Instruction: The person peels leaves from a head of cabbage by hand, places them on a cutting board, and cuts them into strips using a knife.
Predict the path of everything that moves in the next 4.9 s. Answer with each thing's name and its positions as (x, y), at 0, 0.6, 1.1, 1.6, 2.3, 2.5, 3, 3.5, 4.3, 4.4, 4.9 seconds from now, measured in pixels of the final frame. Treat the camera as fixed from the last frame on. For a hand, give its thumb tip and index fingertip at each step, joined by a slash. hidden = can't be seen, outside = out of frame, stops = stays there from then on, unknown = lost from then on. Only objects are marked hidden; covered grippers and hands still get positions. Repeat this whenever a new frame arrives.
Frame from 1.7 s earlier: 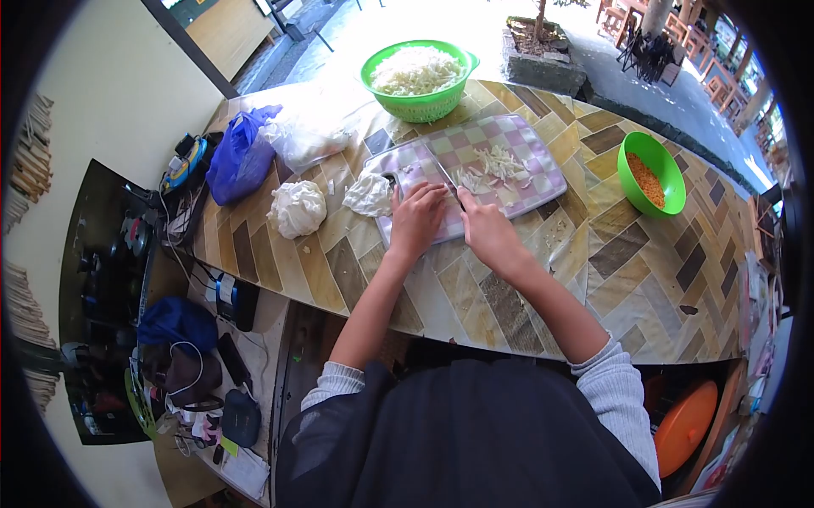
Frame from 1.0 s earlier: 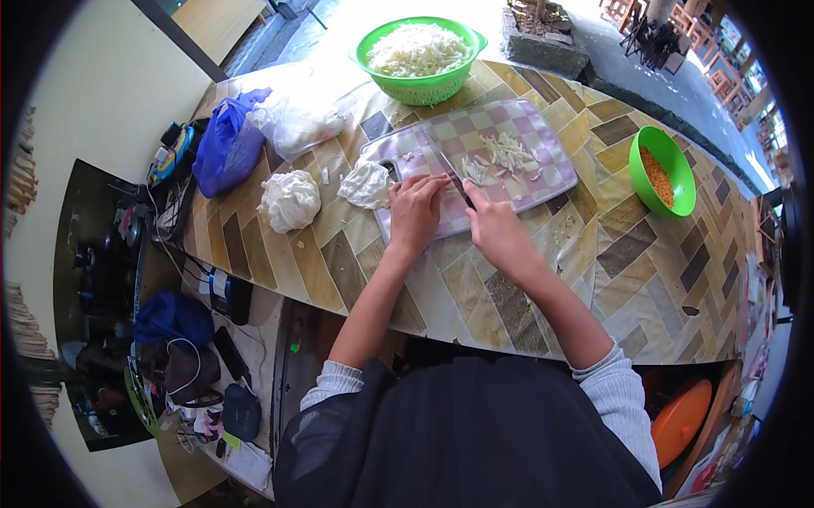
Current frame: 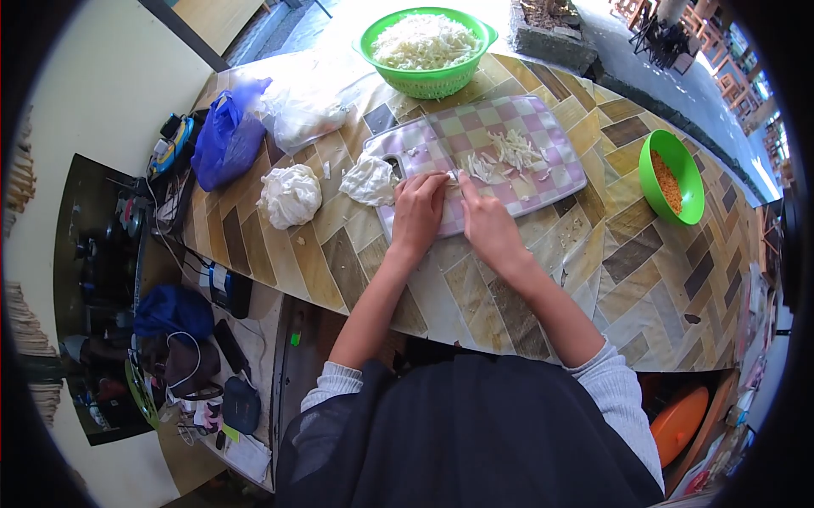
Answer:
black-handled kitchen knife: (452, 164) (451, 162) (447, 168) (497, 168) (488, 152) (496, 155) (501, 159) (481, 169) (470, 162) stops
piece of white cabbage leaf: (444, 178) (447, 178) (444, 176) (445, 183) (458, 170) (458, 185) (460, 177) (459, 172) (449, 173) stops
left hand: (444, 186)/(446, 177) (444, 186)/(445, 178) (445, 186)/(445, 178) (443, 186)/(439, 172) (465, 174)/(455, 167) (463, 191)/(460, 175) (454, 170)/(451, 161) (461, 191)/(466, 175) (467, 202)/(463, 177) stops
right hand: (467, 209)/(463, 173) (466, 205)/(463, 171) (466, 216)/(459, 175) (520, 208)/(517, 178) (517, 187)/(512, 162) (523, 190)/(519, 164) (531, 197)/(525, 171) (513, 207)/(502, 175) (492, 206)/(485, 168) (493, 215)/(485, 175) (486, 205)/(483, 167)

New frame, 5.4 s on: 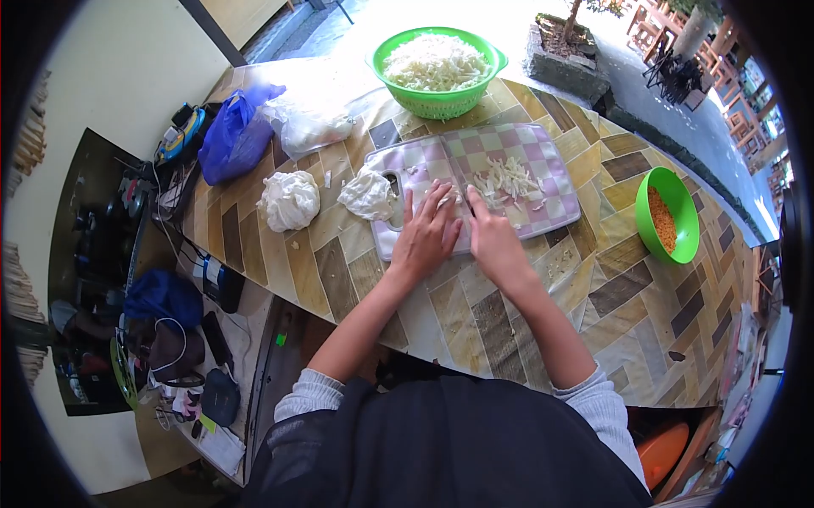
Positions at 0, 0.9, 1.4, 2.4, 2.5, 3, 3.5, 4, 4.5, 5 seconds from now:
black-handled kitchen knife: (462, 180) (463, 181) (451, 182) (451, 189) stops
piece of white cabbage leaf: (448, 193) (446, 194) (443, 192) (444, 195) (441, 194) (441, 194) (431, 197) (430, 197) (435, 193) (436, 193)
left hand: (459, 223)/(450, 192) (445, 207)/(444, 186) (446, 206)/(447, 190) (447, 206)/(444, 192) (446, 203)/(443, 192) (444, 205)/(445, 198) (439, 198)/(437, 192) stops
right hand: (473, 222)/(473, 185) (472, 220)/(472, 185) (466, 233)/(462, 192) (463, 245)/(464, 203) (460, 241)/(461, 199) (462, 246)/(462, 203) (461, 232)/(463, 197) (460, 237)/(461, 198) (460, 247)/(452, 201) (463, 252)/(464, 209)

